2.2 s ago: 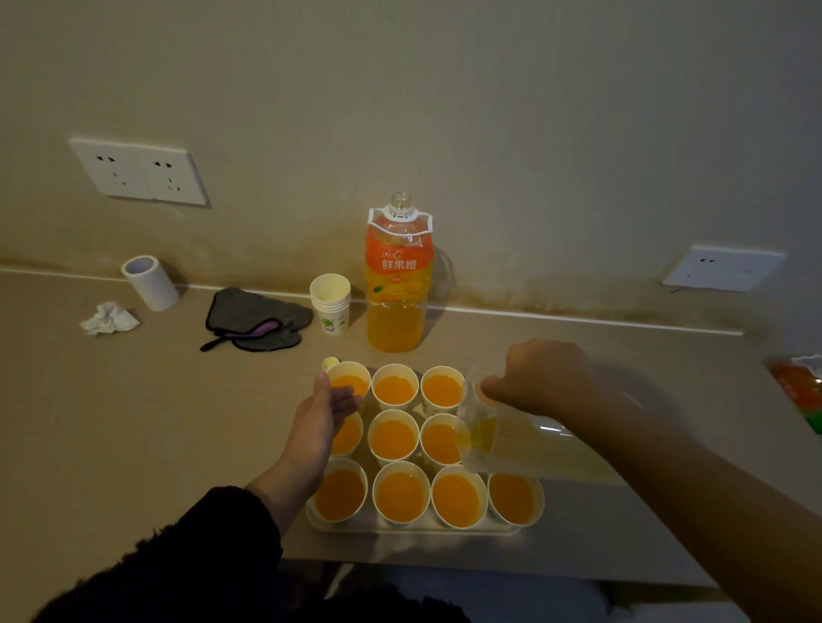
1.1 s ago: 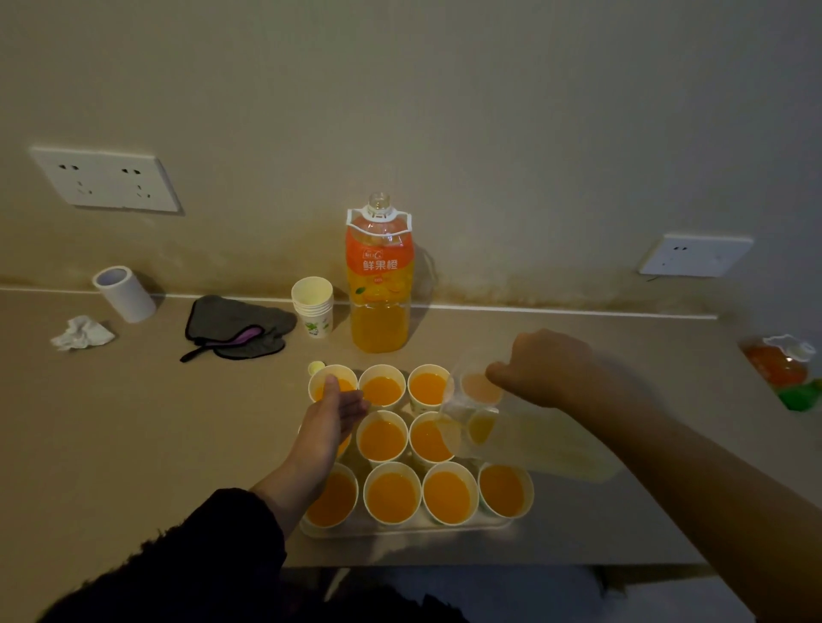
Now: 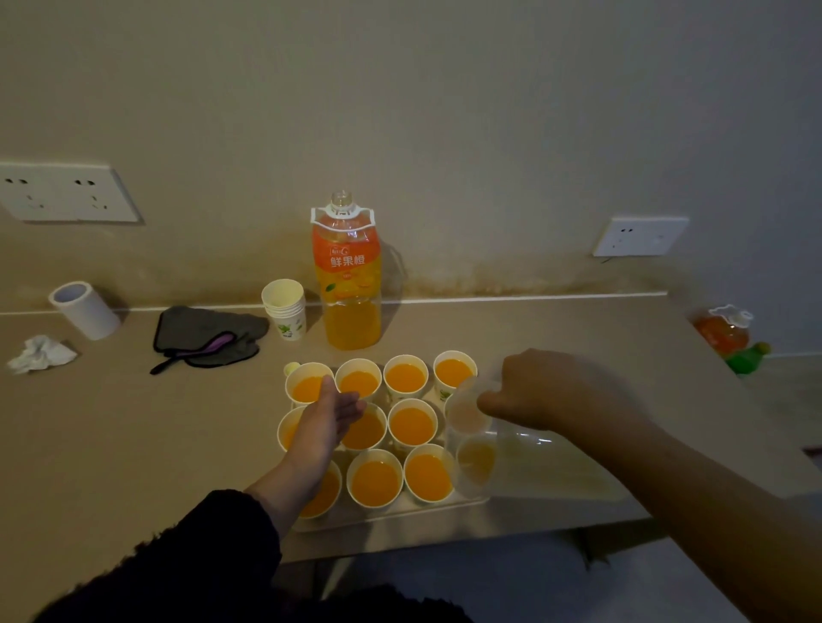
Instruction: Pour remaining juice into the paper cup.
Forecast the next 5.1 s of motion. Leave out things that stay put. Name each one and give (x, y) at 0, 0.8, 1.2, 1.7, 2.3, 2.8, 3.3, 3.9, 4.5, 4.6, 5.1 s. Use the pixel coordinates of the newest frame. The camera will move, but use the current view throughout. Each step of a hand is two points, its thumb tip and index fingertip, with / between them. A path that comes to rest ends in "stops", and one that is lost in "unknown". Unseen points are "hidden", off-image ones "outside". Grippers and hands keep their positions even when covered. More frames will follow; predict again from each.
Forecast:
clear plastic pitcher: (533, 450) (528, 451) (525, 449) (529, 447) (502, 395) (467, 413) (457, 421) (452, 423) (449, 420) (450, 418) (433, 347)
left hand: (325, 376)/(362, 394) (320, 382)/(357, 397) (319, 384)/(356, 400) (319, 384)/(357, 401) (284, 380)/(331, 394) (231, 404)/(282, 410) (231, 416)/(279, 426) (238, 413)/(285, 423) (239, 410)/(285, 419) (239, 406)/(285, 416) (246, 366)/(292, 376)
right hand: (472, 387)/(497, 381) (457, 396)/(489, 391) (457, 396)/(492, 393) (463, 391)/(494, 388) (464, 336)/(505, 340) (409, 364)/(446, 365) (391, 374)/(429, 370) (382, 382)/(418, 368) (382, 379)/(417, 367) (384, 374)/(421, 363) (394, 285)/(430, 309)

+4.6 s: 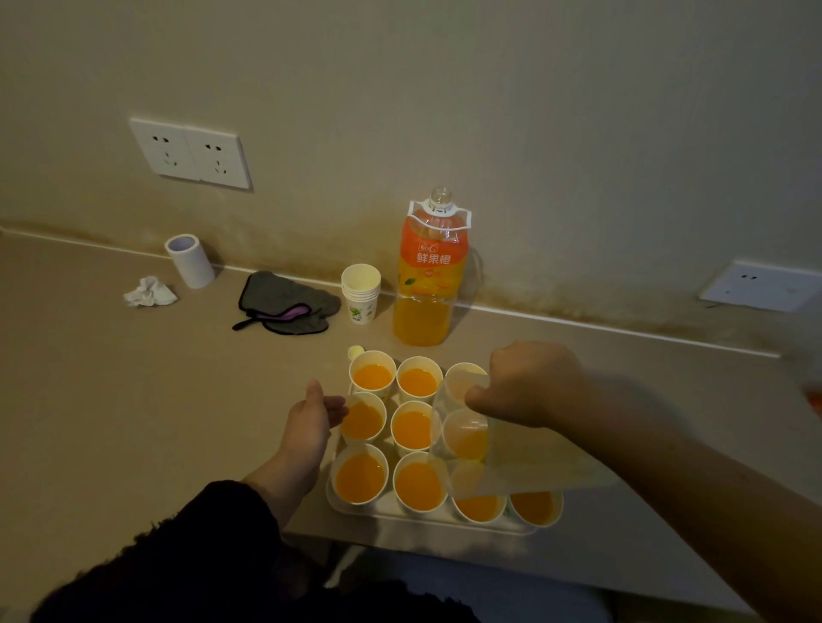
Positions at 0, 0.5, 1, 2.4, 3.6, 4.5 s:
clear plastic pitcher: (516, 444) (514, 368) (471, 343) (464, 339) (509, 358) (503, 356)
left hand: (309, 380)/(346, 398) (322, 343)/(360, 362) (309, 318)/(328, 336) (324, 307)/(346, 329) (349, 318)/(366, 341) (355, 315)/(370, 333)
right hand: (456, 383)/(494, 380) (485, 295)/(518, 327) (409, 273)/(430, 274) (420, 258)/(439, 262) (456, 287)/(487, 303) (458, 283)/(484, 303)

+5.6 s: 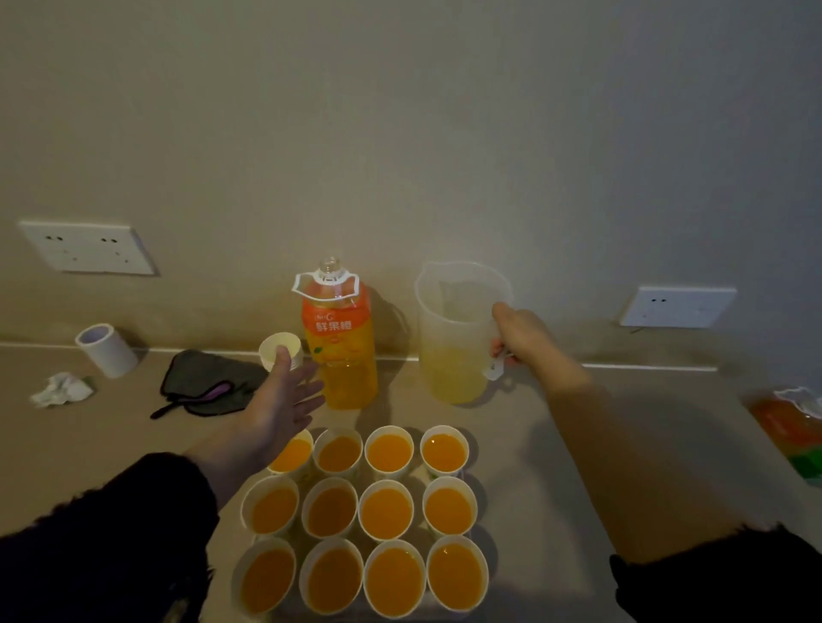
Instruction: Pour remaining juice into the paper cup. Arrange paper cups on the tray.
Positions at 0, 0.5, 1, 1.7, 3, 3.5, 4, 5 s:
clear plastic pitcher: (461, 334) (439, 356) stops
left hand: (286, 344)/(320, 360) (275, 353)/(312, 368) (286, 353)/(321, 371) (303, 393)/(317, 406) (311, 469)/(303, 416) (311, 466)/(305, 418) (307, 474)/(304, 417) (302, 474)/(302, 419)
right hand: (499, 306)/(488, 342) (462, 335)/(460, 347) (479, 317)/(486, 342) (470, 411)/(477, 407) (367, 466)/(375, 426) (374, 460)/(383, 424) (306, 466)/(330, 422) (321, 454)/(332, 418)

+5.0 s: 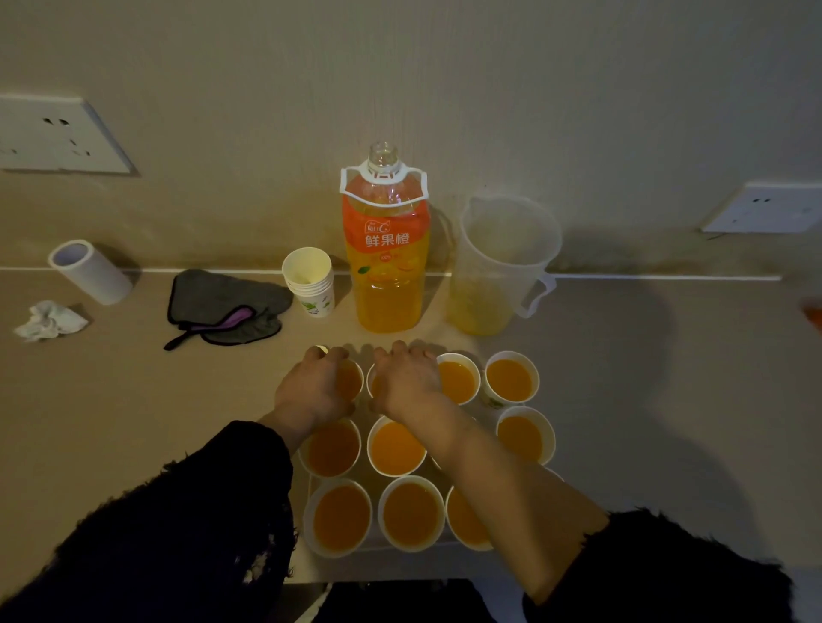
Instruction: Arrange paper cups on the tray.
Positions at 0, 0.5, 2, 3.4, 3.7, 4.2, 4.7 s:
left hand: (355, 409)/(345, 349) (355, 409)/(346, 349) (362, 451)/(326, 385) (371, 440)/(336, 376) (387, 429)/(357, 369) (381, 425)/(350, 366) (379, 431)/(351, 372)
right hand: (374, 387)/(378, 346) (373, 392)/(377, 351) (447, 453)/(468, 402) (489, 426)/(517, 379) (501, 453)/(534, 393) (493, 448)/(532, 394) (525, 449)/(554, 401)

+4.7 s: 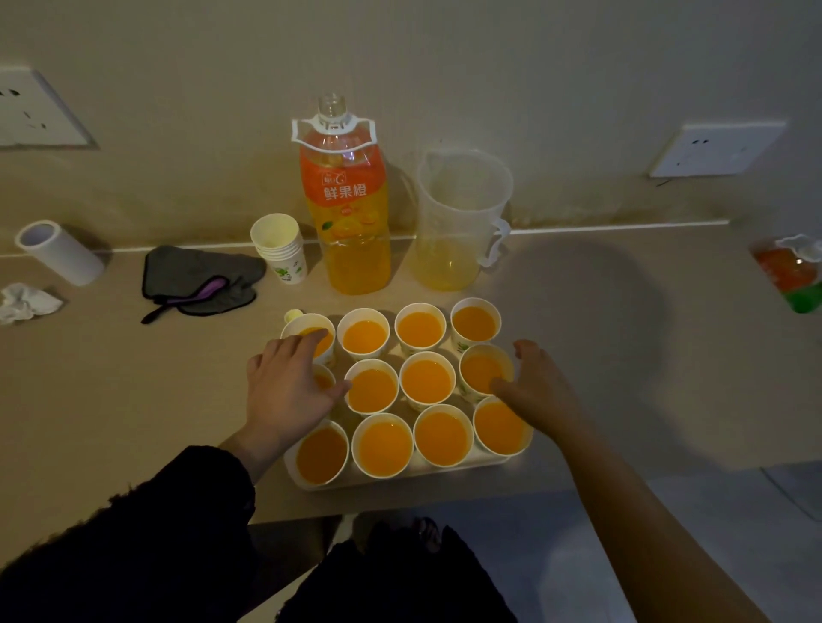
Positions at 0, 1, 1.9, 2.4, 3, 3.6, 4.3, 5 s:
left hand: (351, 373)/(321, 322) (337, 441)/(306, 379) (355, 479)/(288, 399) (338, 465)/(298, 388) (331, 476)/(300, 386) (330, 467)/(280, 391) (403, 484)/(362, 396) (398, 485)/(364, 398)
right hand: (487, 380)/(514, 337) (477, 454)/(502, 384) (395, 476)/(350, 415) (405, 482)/(361, 425) (384, 492)/(351, 418) (365, 445)/(358, 376) (459, 480)/(414, 420) (446, 476)/(416, 413)

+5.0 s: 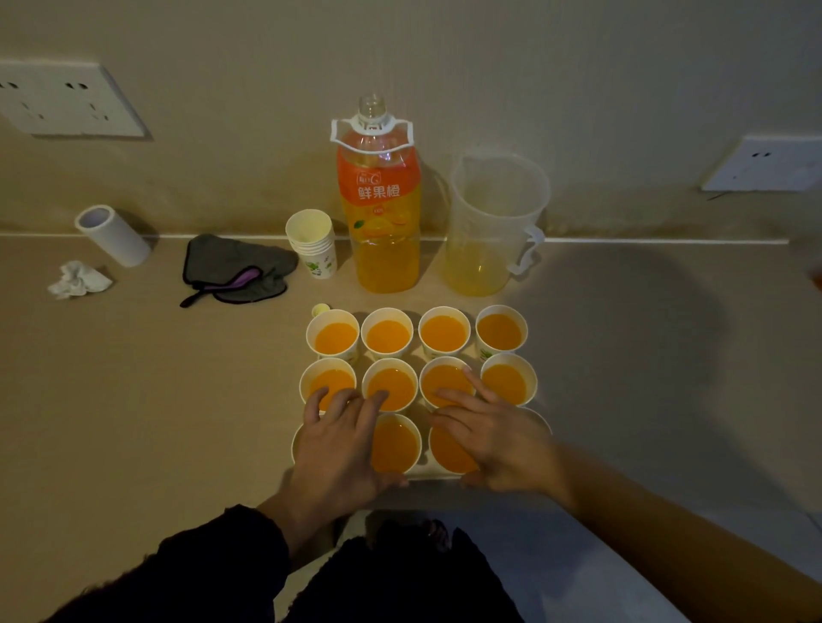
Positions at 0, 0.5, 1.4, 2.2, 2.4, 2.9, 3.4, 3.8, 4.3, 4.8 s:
left hand: (410, 488)/(382, 398) (301, 323)/(284, 327) (303, 329)/(323, 344) (306, 322)/(317, 338) (277, 339)/(292, 353) (310, 417)/(313, 420) (333, 414)/(322, 415) (332, 411)/(322, 413) (320, 402)/(310, 401) (368, 404)/(314, 337)
right hand: (459, 484)/(433, 418) (531, 319)/(548, 304) (539, 354)/(526, 383) (541, 356)/(529, 382) (549, 362)/(527, 382) (531, 417)/(523, 411) (512, 411)/(523, 416) (510, 406)/(522, 414) (511, 408)/(520, 414) (520, 405)/(520, 407)

